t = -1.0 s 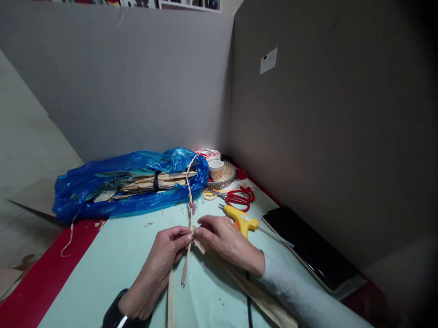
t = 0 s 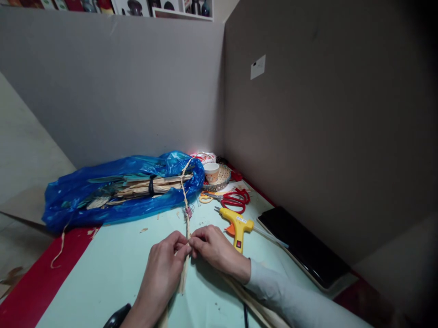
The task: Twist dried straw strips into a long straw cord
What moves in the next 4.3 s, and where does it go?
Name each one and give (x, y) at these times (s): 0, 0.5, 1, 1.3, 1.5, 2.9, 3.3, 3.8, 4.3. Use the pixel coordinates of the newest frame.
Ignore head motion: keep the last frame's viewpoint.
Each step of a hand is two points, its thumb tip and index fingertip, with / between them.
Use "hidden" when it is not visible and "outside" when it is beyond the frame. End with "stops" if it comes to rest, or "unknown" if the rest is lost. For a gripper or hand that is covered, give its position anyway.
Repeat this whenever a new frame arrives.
left hand: (207, 243)/(210, 252) (223, 264)/(231, 269) (215, 234)/(214, 237) (216, 239)/(212, 251) (215, 240)/(211, 252) (212, 241)/(207, 247) (215, 253)/(217, 262) (215, 238)/(214, 243) (218, 239)/(209, 254)
right hand: (213, 240)/(213, 255) (212, 239)/(210, 252) (210, 240)/(212, 251) (222, 246)/(215, 243) (219, 240)/(221, 249) (211, 242)/(212, 249) (214, 240)/(211, 247) (211, 241)/(209, 246) (222, 241)/(219, 250)

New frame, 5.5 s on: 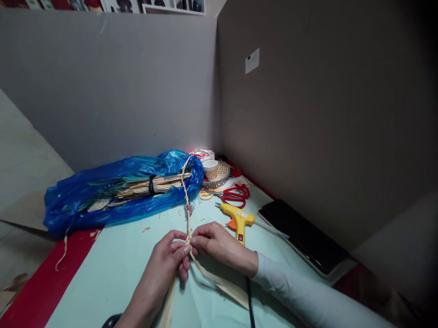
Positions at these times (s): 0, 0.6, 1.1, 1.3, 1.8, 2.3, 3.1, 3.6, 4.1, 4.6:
left hand: (213, 241)/(209, 240) (218, 251)/(219, 260) (218, 237)/(217, 240) (220, 240)/(214, 248) (217, 240)/(210, 248) (217, 239)/(211, 249) (214, 240)/(208, 250) (218, 242)/(212, 245) (211, 245)/(212, 259) (220, 257)/(222, 274)
right hand: (213, 240)/(214, 253) (214, 241)/(213, 256) (210, 238)/(212, 248) (213, 240)/(211, 238) (215, 244)/(215, 242) (221, 237)/(227, 247) (211, 263)/(210, 264) (210, 247)/(218, 262) (216, 244)/(222, 261) (215, 246)/(215, 255)

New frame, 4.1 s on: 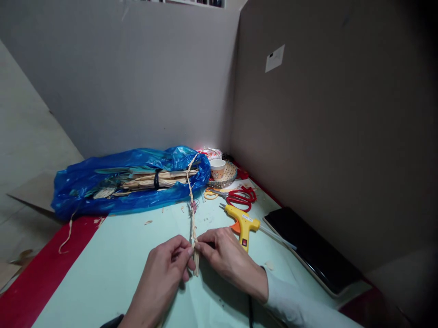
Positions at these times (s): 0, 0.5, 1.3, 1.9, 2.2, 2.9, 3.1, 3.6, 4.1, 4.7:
left hand: (213, 244)/(213, 259) (221, 258)/(222, 275) (220, 242)/(215, 242) (219, 245)/(214, 255) (217, 244)/(214, 254) (219, 243)/(215, 247) (218, 247)/(215, 249) (217, 249)/(212, 261) (219, 261)/(221, 270) (212, 247)/(211, 255)
right hand: (218, 243)/(223, 262) (218, 247)/(216, 256) (223, 247)/(214, 241) (223, 249)/(224, 257) (218, 257)/(215, 263) (212, 246)/(214, 249) (213, 249)/(218, 253) (216, 248)/(219, 251) (219, 250)/(219, 253) (217, 253)/(214, 255)

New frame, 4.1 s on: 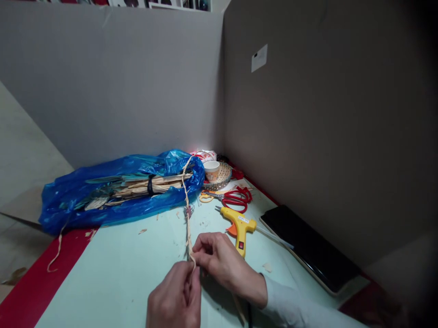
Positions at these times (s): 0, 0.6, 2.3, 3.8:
left hand: (214, 269)/(217, 278) (208, 254)/(207, 262) (219, 251)/(210, 271) (215, 245)/(209, 269)
right hand: (215, 257)/(215, 260) (213, 261)/(211, 262) (211, 238)/(210, 236) (211, 238)/(210, 234)

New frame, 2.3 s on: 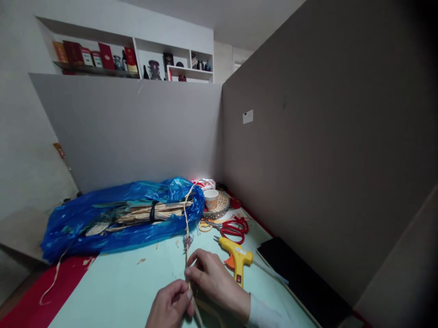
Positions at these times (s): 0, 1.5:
twisted straw cord: (187, 261) (196, 255)

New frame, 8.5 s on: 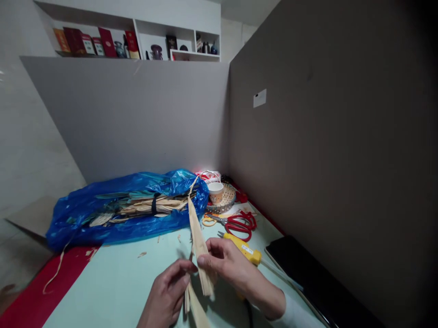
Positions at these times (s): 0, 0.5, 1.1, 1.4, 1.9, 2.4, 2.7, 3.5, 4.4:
twisted straw cord: (191, 252) (193, 236) (194, 236) (192, 239) (195, 236) (195, 233) (193, 239) (194, 240) hidden
wide dried straw strip: (199, 246) (191, 254) (191, 254) (191, 260) (190, 267) (201, 272) (199, 274) (197, 273) (197, 271)
left hand: (215, 268)/(211, 265) (221, 278)/(216, 280) (218, 269)/(210, 283) (221, 278)/(213, 284) (224, 281)/(226, 290) (217, 266)/(213, 289) (219, 273)/(211, 291) (217, 274)/(213, 283) unknown
right hand: (216, 259)/(223, 262) (213, 269)/(219, 275) (218, 266)/(223, 263) (213, 279)/(216, 278) (212, 274)/(217, 255) (219, 274)/(227, 275) (222, 274)/(224, 278) (218, 276)/(221, 279) (217, 277)/(225, 283)

